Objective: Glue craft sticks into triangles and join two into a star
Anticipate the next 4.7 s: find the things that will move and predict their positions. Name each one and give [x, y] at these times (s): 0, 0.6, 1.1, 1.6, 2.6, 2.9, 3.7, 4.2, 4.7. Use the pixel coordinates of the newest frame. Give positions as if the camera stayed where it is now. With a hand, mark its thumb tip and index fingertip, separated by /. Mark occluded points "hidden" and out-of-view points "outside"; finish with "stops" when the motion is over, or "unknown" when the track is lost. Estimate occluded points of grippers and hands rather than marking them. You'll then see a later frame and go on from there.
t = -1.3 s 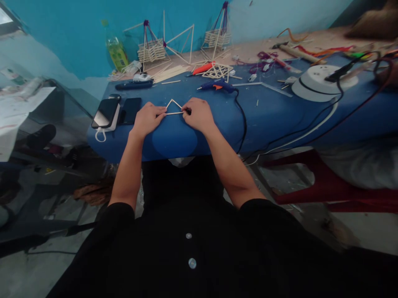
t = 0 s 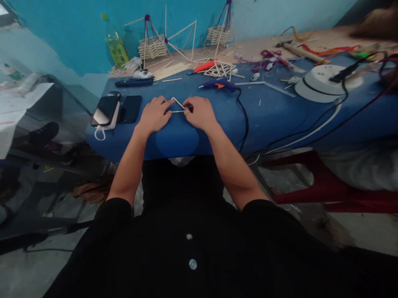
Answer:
left hand: [170, 112]/[174, 102] [188, 113]/[181, 105] stops
right hand: [187, 110]/[181, 108] [179, 93]/[173, 95] [178, 95]/[171, 95] [178, 95]/[172, 95] [179, 95]/[171, 94] [178, 95]/[171, 93] [178, 94]/[171, 90] [179, 95]/[173, 93] [180, 94]/[173, 95]

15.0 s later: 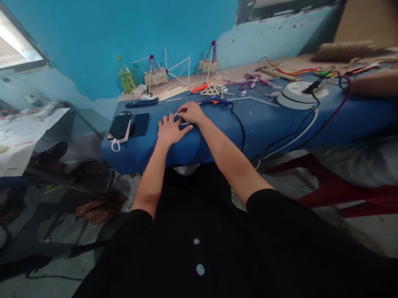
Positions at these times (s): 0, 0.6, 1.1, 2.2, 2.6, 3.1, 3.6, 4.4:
right hand: [181, 113]/[177, 113] [179, 117]/[178, 116] [186, 103]/[181, 102] [174, 120]/[174, 114] [179, 116]/[180, 115] [179, 115]/[178, 115] unknown

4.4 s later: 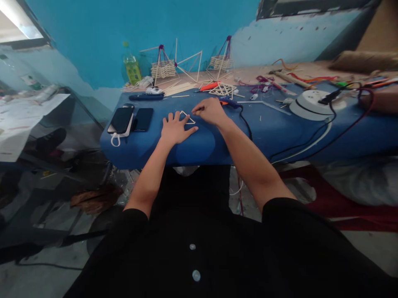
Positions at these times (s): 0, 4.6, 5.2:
right hand: [197, 113]/[191, 113] [61, 123]/[56, 117] [187, 108]/[182, 109]

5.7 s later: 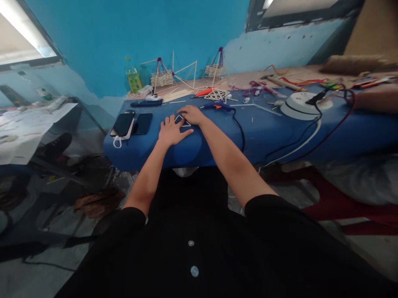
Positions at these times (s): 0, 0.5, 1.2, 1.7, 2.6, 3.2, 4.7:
craft stick triangle: [181, 122] [180, 123] [182, 123] [180, 120] [181, 117] [184, 127] [185, 142]
left hand: [192, 129]/[185, 120] [175, 126]/[174, 118] [174, 129]/[175, 118] [167, 126]/[172, 118] [171, 126]/[172, 120] [169, 133]/[169, 129] [194, 145]/[194, 154]
right hand: [183, 114]/[177, 113] [182, 113]/[177, 116] [181, 115]/[181, 113] [179, 110]/[178, 107] [179, 110]/[178, 108] [195, 139]/[189, 143] [192, 157]/[185, 163]

